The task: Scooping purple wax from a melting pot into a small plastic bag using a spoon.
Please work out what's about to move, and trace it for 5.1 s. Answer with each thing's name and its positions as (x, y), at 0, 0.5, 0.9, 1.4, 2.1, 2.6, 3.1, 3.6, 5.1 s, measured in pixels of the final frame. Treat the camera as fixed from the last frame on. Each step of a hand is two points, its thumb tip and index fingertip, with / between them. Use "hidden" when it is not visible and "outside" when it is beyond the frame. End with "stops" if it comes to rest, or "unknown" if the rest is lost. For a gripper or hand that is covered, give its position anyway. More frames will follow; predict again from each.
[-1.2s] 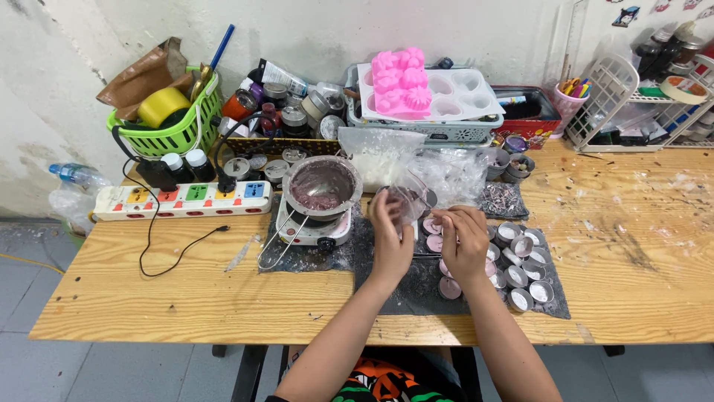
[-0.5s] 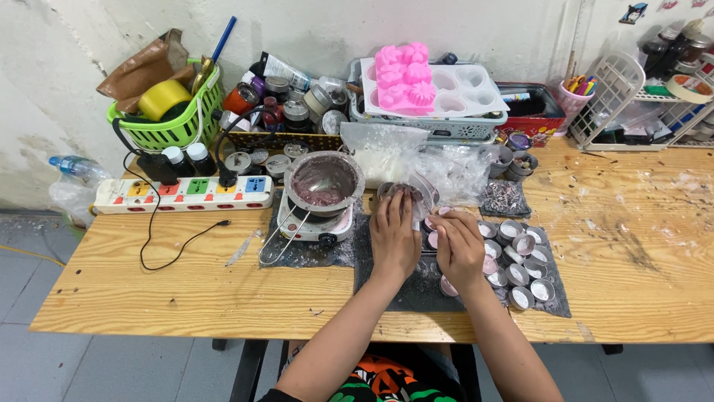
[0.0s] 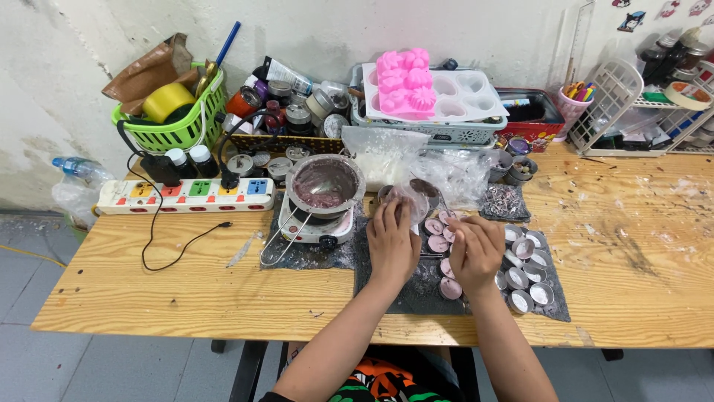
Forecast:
small clear plastic bag of purple wax: (406, 205) (401, 208) (401, 210) (405, 211) (406, 213) (400, 212) (364, 234) stops
metal spoon: (441, 207) (431, 205) (437, 203) (438, 211) (439, 219) (441, 220) (434, 174) (320, 174) (320, 175)
left hand: (413, 235)/(403, 201) (415, 231)/(395, 212) (412, 229)/(374, 197) (411, 229)/(377, 192) (415, 228)/(385, 193) (410, 236)/(370, 203) (387, 284)/(365, 243) (312, 225)/(280, 201) (286, 230)/(281, 205)
right hand: (456, 227)/(451, 223) (467, 217)/(454, 215) (478, 214)/(463, 212) (478, 216)/(461, 218) (482, 219)/(465, 221) (460, 229)/(454, 227) (495, 184)/(477, 181) (324, 167)/(332, 171) (344, 198)/(327, 191)

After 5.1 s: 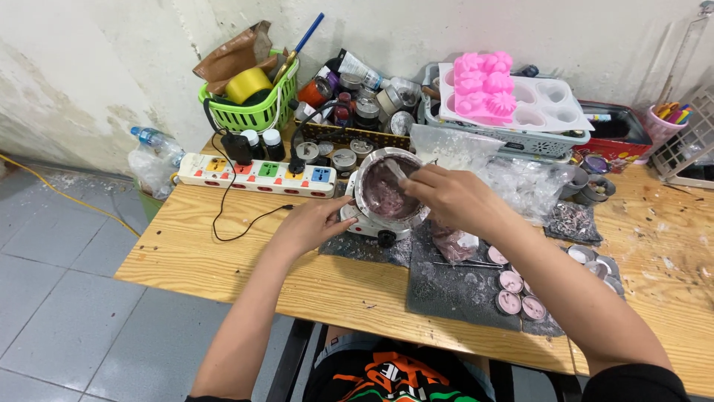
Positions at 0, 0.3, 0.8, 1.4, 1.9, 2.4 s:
metal spoon: (398, 173) (403, 198) (408, 191) (408, 170) (401, 160) (379, 181)
left hand: (353, 223)/(350, 198) (354, 222)/(349, 198) (354, 223)/(351, 199) (355, 226)/(352, 199) (353, 215)/(340, 205) (355, 214)/(340, 209)
right hand: (419, 200)/(403, 190) (426, 213)/(407, 201) (425, 216)/(416, 203) (415, 192)/(411, 179) (413, 164)/(416, 164) (377, 170)/(382, 172)

